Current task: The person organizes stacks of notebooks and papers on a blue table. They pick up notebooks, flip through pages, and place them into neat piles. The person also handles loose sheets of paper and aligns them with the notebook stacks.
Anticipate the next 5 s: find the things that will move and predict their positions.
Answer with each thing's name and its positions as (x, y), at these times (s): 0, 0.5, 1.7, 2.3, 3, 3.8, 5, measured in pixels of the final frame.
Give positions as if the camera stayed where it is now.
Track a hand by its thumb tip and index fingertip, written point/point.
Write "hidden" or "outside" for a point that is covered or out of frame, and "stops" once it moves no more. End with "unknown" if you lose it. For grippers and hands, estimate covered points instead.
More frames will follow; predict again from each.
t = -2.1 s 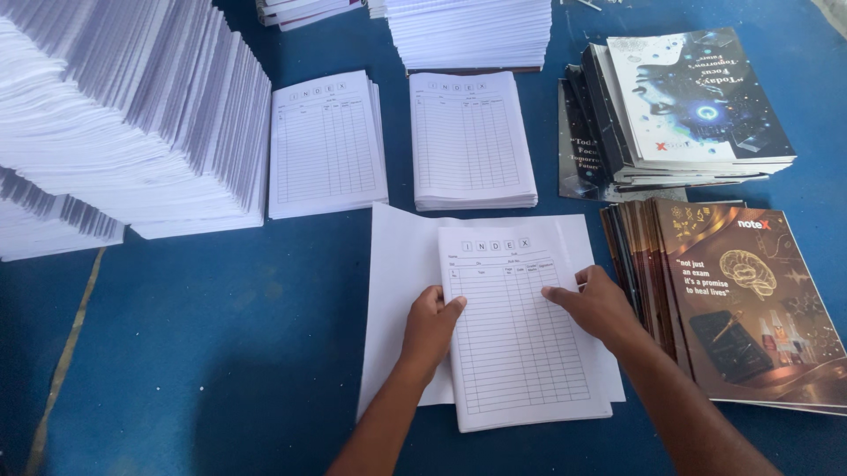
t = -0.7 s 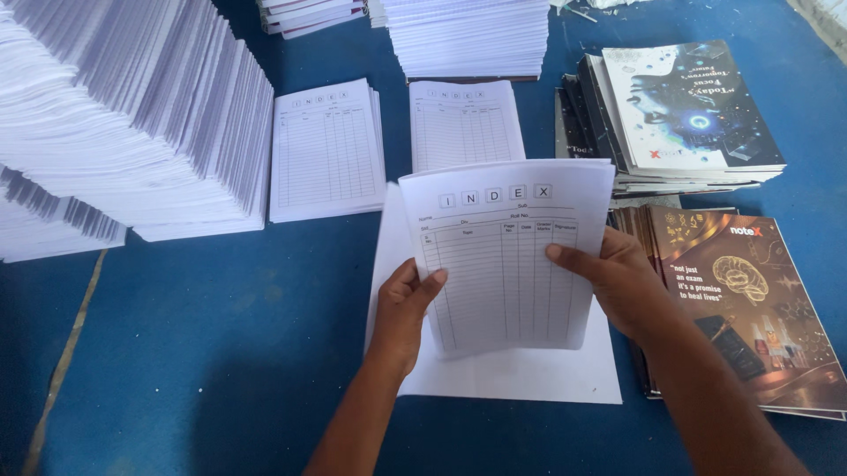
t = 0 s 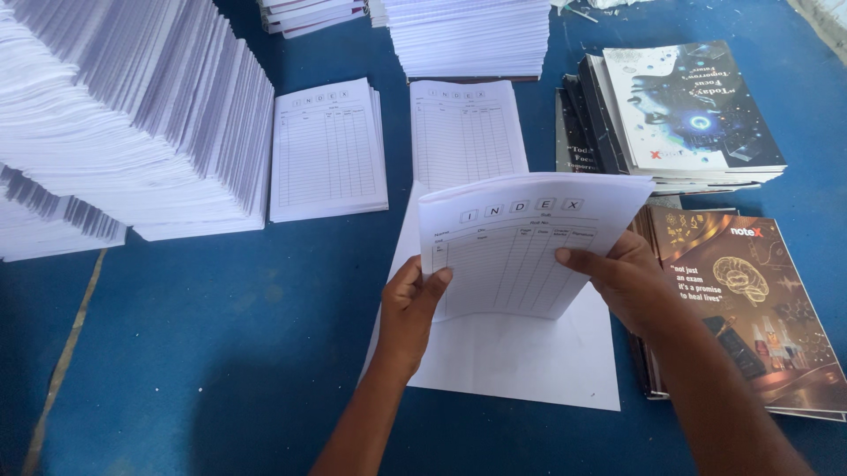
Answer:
white index page booklet: (516, 249) (517, 245) (497, 254) (491, 277) (484, 276) (480, 129) (463, 125)
large creased white sheet: (496, 341) (496, 341) (496, 341) (496, 341) (496, 341) (457, 309) (477, 305)
left hand: (451, 272)/(456, 265) (451, 275)/(456, 268) (444, 288)/(453, 286) (442, 292)/(450, 286) (439, 289)/(448, 284) (449, 285)/(402, 274) (455, 282)/(404, 277)
right hand: (561, 258)/(559, 247) (559, 254)/(555, 248) (546, 276)/(542, 275) (541, 297)/(536, 291) (541, 333)/(545, 329) (541, 177)/(535, 172) (511, 157)/(512, 156)

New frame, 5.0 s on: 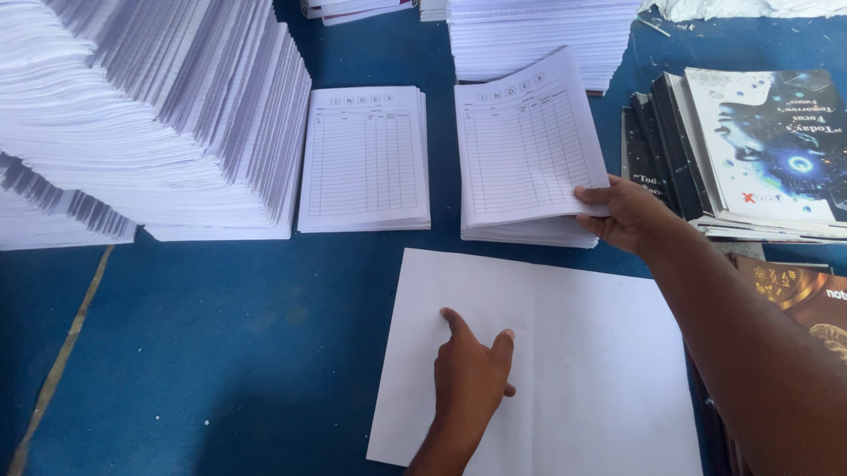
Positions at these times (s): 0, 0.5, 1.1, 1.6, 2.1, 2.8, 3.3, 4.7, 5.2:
white index page booklet: (528, 145) (523, 152) (522, 156) (522, 157) (522, 159) (557, 169) stops
large creased white sheet: (533, 368) (533, 368) (533, 368) (533, 368) (533, 368) (535, 375) (539, 385) (528, 379) (528, 379)
left hand: (509, 336)/(442, 318) (510, 338)/(441, 318) (509, 337)/(441, 317) (510, 338)/(441, 318) (509, 338)/(439, 317) (498, 349)/(444, 321) (495, 383)/(434, 339) (431, 314)/(406, 296) (348, 228)/(344, 229)
right hand: (577, 186)/(574, 182) (573, 192)/(573, 194) (568, 194)/(573, 198) (568, 203)/(589, 216) (565, 210)/(606, 212) (532, 349)/(559, 302) (515, 402)/(538, 336) (480, 438)/(520, 334) (478, 433)/(520, 331)

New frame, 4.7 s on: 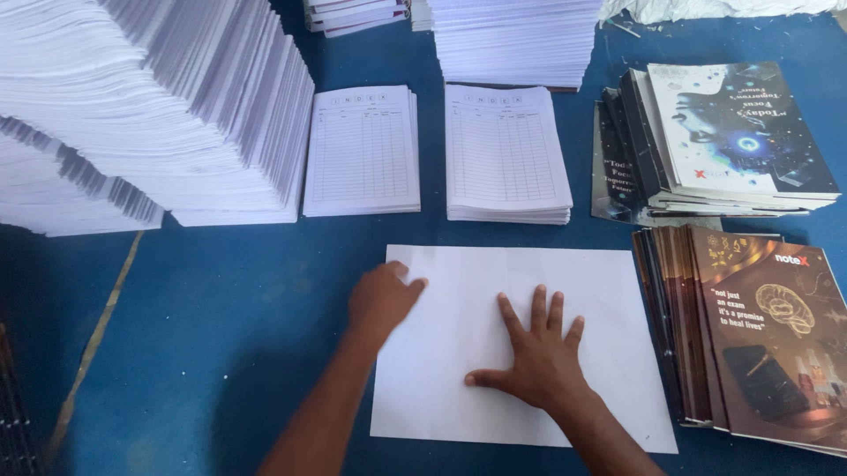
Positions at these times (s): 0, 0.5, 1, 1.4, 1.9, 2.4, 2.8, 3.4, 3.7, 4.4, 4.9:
white index page booklet: (360, 148) (360, 148) (364, 144) (368, 142) (374, 138) (377, 136) (379, 133) (388, 121) (447, 163) (530, 246) (520, 267)
left hand: (424, 284)/(403, 270) (352, 211)/(348, 214) (342, 207)/(313, 199) (335, 203)/(316, 200) (338, 192)/(323, 194) (354, 177)/(353, 174) (353, 178)/(356, 165) (358, 205)/(361, 180) (401, 241)/(405, 219) (470, 320)/(470, 300) (469, 338)/(467, 315)

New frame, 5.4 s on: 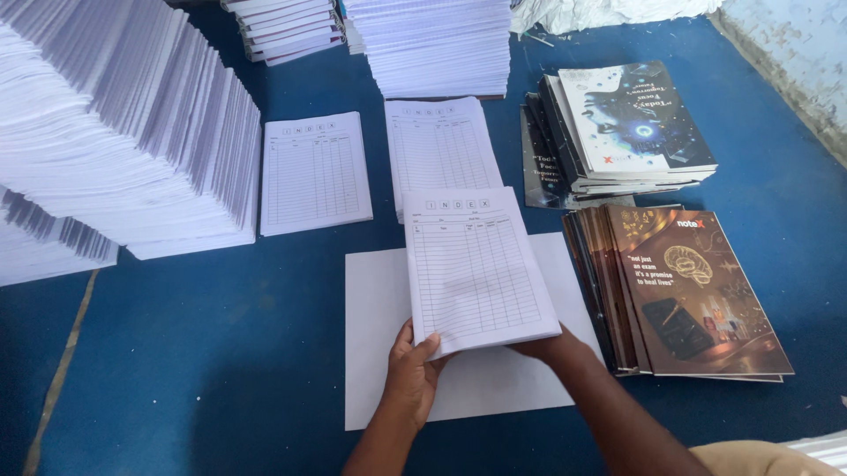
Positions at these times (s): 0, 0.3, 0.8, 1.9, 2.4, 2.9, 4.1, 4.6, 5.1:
white index page booklet: (476, 267) (491, 274) (519, 289) (557, 313) (547, 317) (530, 312) stops
left hand: (441, 335)/(434, 312) (452, 342)/(443, 316) (475, 354)/(461, 326) (512, 386)/(503, 343) (513, 388)/(508, 349) (546, 336)/(538, 346) (512, 326)/(525, 334) (521, 332)/(531, 342) (525, 333)/(534, 340)
right hand: (484, 320)/(484, 297) (527, 277)/(517, 279) (552, 281)/(549, 285) (591, 300)/(590, 305) (576, 309)/(573, 296) (533, 296)/(548, 299) (536, 278)/(561, 278) stops

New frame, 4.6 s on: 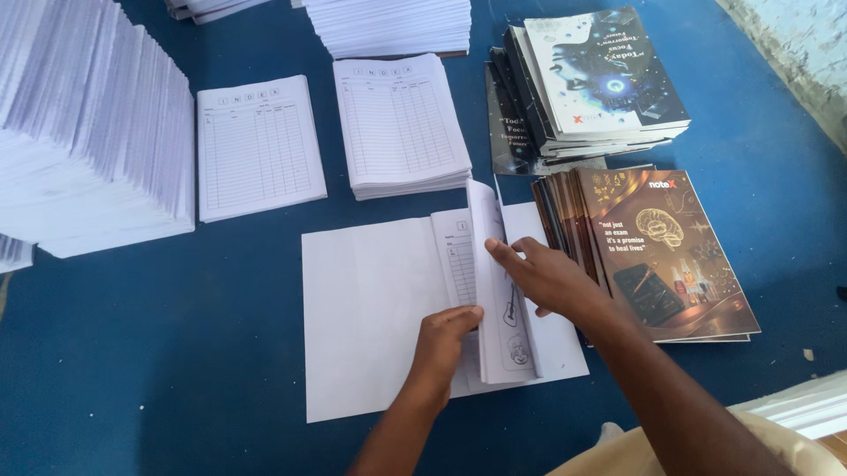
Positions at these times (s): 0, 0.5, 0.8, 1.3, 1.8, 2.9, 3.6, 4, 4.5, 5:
white index page booklet: (492, 291) (490, 291) (491, 292) (485, 289) (454, 294) (434, 302) (421, 300) (427, 298) (431, 299) (437, 295)
left hand: (478, 309)/(490, 317) (482, 310)/(493, 316) (475, 307)/(489, 320) (412, 297)/(428, 312) (343, 321)/(359, 331) (306, 342)/(319, 345) (365, 327)/(384, 333) (381, 321)/(402, 335) (395, 318)/(407, 346) (394, 321)/(412, 329)
right hand: (493, 245)/(521, 252) (490, 248)/(520, 255) (482, 260)/(521, 252) (527, 263)/(540, 236) (533, 264)/(536, 236) (513, 281)/(538, 256) (390, 343)/(443, 256) (391, 347)/(445, 258) (404, 354)/(452, 255) (434, 318)/(477, 235)

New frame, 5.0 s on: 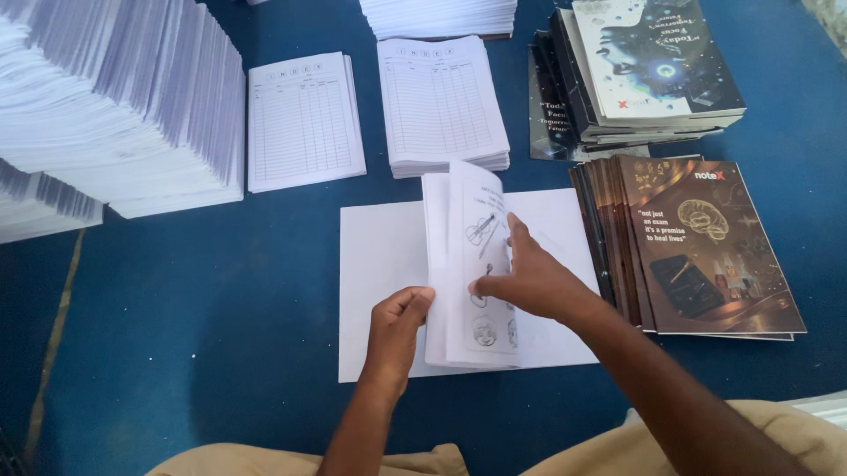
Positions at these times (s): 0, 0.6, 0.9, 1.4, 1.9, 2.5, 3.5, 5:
white index page booklet: (474, 270) (484, 276) (478, 278) (467, 281) stops
left hand: (431, 291)/(447, 301) (399, 290)/(411, 308) (365, 297)/(368, 315) (339, 313)/(343, 334) (358, 311)/(344, 314) (373, 321)/(359, 322) (358, 318)/(341, 312) (351, 315)/(332, 289)
right hand: (469, 291)/(516, 213) (492, 274)/(553, 210) (511, 272)/(563, 208) (525, 273)/(574, 205) (476, 306)/(481, 255) (491, 312)/(492, 253) (471, 310)/(472, 264) (470, 319)/(466, 261)

